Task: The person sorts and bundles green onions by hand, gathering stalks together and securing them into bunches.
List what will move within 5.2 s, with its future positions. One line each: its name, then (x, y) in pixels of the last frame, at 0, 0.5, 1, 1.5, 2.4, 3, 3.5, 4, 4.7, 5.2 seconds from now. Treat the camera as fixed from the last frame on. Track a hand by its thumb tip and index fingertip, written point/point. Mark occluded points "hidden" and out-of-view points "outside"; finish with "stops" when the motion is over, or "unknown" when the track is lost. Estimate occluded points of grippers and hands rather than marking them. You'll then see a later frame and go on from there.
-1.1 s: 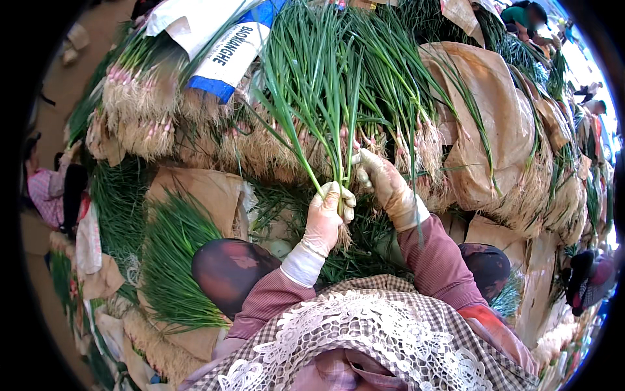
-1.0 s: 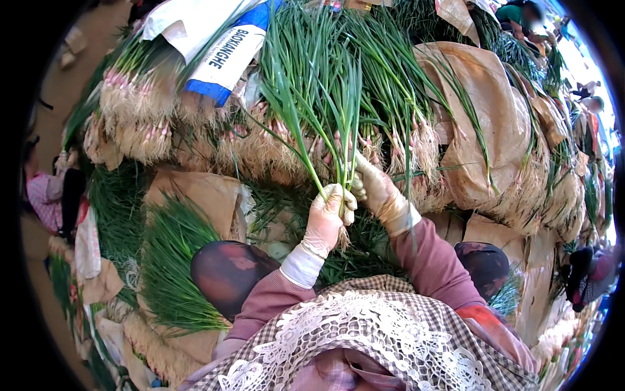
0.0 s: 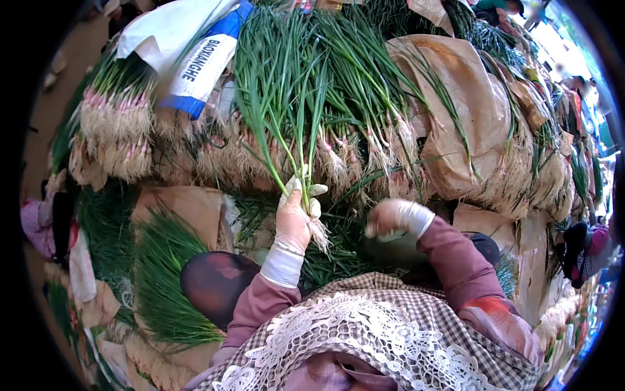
green onion stalks: (281, 168) (288, 159) (290, 157) (287, 158) (312, 184) (320, 179) (283, 170) (324, 177) (268, 155) (276, 145)
small bunch of green onions: hidden (345, 92) (378, 91) (384, 96) (327, 153) (339, 126) (346, 156) (330, 152) (467, 96) (561, 270)
single thin green onion: (453, 112) (453, 112) (453, 112) (453, 112) (453, 112) (453, 112) (453, 112) (453, 112) (469, 107) hidden
left hand: (296, 183)/(308, 173) (318, 185)/(332, 184) (316, 183)/(335, 195) (312, 182)/(332, 190) (333, 196)/(339, 210) (344, 204)/(354, 202) (310, 181)/(321, 172) (351, 201)/(358, 198) (304, 178)/(316, 174) (297, 167)/(311, 165)
right hand: (365, 217)/(373, 210) (359, 128)/(356, 128) (388, 117)/(398, 110) (394, 119)/(400, 114) (348, 176)/(345, 174) (357, 150)/(359, 150) (360, 202)/(361, 195) (334, 179)/(338, 177) (469, 122)/(473, 121) (545, 281)/(540, 282)

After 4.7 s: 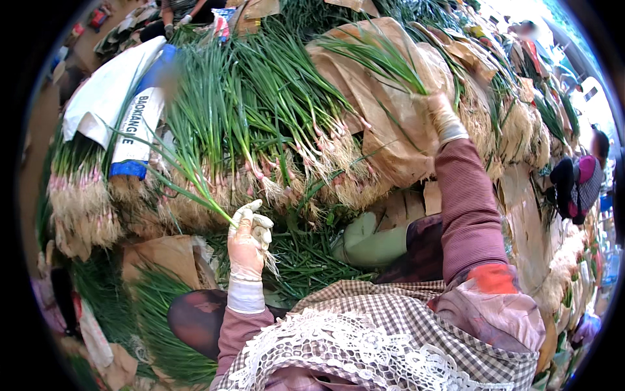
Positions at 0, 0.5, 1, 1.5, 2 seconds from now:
green onion stalks: (207, 198) (212, 186) (210, 185) (210, 201) (241, 204)
small bunch of green onions: (402, 73) (552, 223) (475, 262) hidden hidden
left hand: (245, 210)/(257, 203) (237, 201)/(252, 194) (238, 203)/(253, 197) (250, 213)/(268, 218) (281, 216)/(296, 215)
right hand: (409, 99)/(415, 97) (538, 238)/(533, 240) (498, 229)/(494, 229) (358, 124)/(365, 119) (314, 256)/(307, 237)

